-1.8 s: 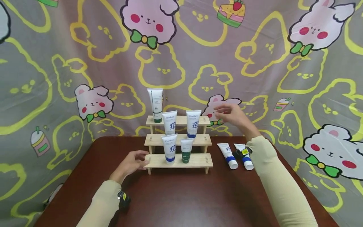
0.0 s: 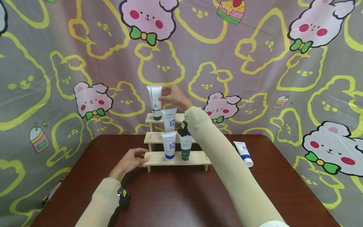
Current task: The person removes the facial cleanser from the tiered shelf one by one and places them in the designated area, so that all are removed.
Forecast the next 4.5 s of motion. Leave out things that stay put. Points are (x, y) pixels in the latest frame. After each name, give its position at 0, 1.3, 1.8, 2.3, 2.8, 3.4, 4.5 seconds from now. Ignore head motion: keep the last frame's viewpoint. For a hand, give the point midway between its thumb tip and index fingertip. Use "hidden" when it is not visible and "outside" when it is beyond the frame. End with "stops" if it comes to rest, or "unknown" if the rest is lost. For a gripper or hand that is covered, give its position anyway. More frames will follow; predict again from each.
large white tube with green cap: (155, 102) (158, 93) (160, 85) (181, 83) (206, 92) (217, 102) (229, 119)
right hand: (160, 94) (160, 88) (162, 78) (183, 75) (208, 84) (219, 95) (230, 112)

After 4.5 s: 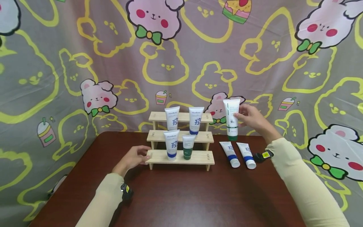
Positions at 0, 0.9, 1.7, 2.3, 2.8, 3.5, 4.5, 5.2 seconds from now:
large white tube with green cap: (232, 119) (239, 129) (248, 135) (252, 139) (255, 141) (258, 144) (260, 148) (260, 148)
right hand: (234, 113) (241, 122) (250, 129) (255, 132) (258, 134) (262, 137) (263, 142) (265, 143)

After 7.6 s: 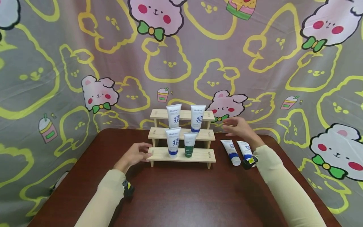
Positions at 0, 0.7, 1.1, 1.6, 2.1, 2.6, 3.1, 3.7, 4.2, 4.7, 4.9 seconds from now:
white tube with blue band: (197, 119) (197, 119) (197, 119) (197, 119) (197, 118) (200, 118) (204, 119) (216, 118) (230, 118) (240, 121) (243, 123)
right hand: (222, 125) (205, 127) (200, 128) (198, 125) (198, 125) (199, 124) (204, 123) (216, 122) (230, 123) (240, 126) (244, 127)

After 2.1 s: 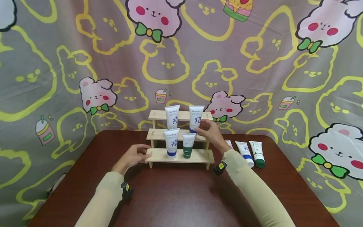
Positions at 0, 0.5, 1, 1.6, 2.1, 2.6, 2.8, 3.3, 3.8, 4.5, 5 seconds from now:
white tube with blue band: (196, 119) (198, 119) (203, 119) (214, 118) (228, 119) (238, 122) (241, 123) (252, 126) (264, 133) (273, 141) (274, 146)
right hand: (196, 125) (198, 124) (203, 124) (215, 123) (228, 123) (238, 126) (242, 128) (253, 131) (266, 138) (276, 145) (279, 150)

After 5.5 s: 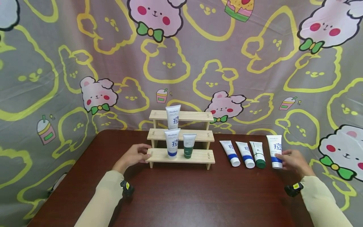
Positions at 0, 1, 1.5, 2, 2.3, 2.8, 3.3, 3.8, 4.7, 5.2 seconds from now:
white tube with blue band: (276, 151) (275, 156) (274, 157) stops
right hand: (280, 155) (280, 159) (279, 159) (280, 158) (279, 154) (261, 143) (239, 131) (213, 126) (181, 117) (176, 119)

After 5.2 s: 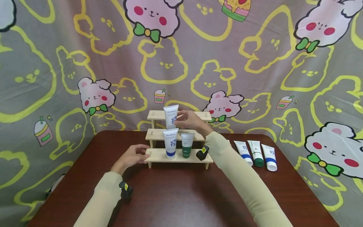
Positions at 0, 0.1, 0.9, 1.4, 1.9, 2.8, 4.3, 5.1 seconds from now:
white tube with blue band: (171, 118) (171, 118) (171, 118) (172, 118) (177, 112) (195, 106) (226, 135) (242, 149)
right hand: (174, 119) (173, 120) (172, 121) (172, 121) (177, 112) (196, 106) (226, 134) (243, 149)

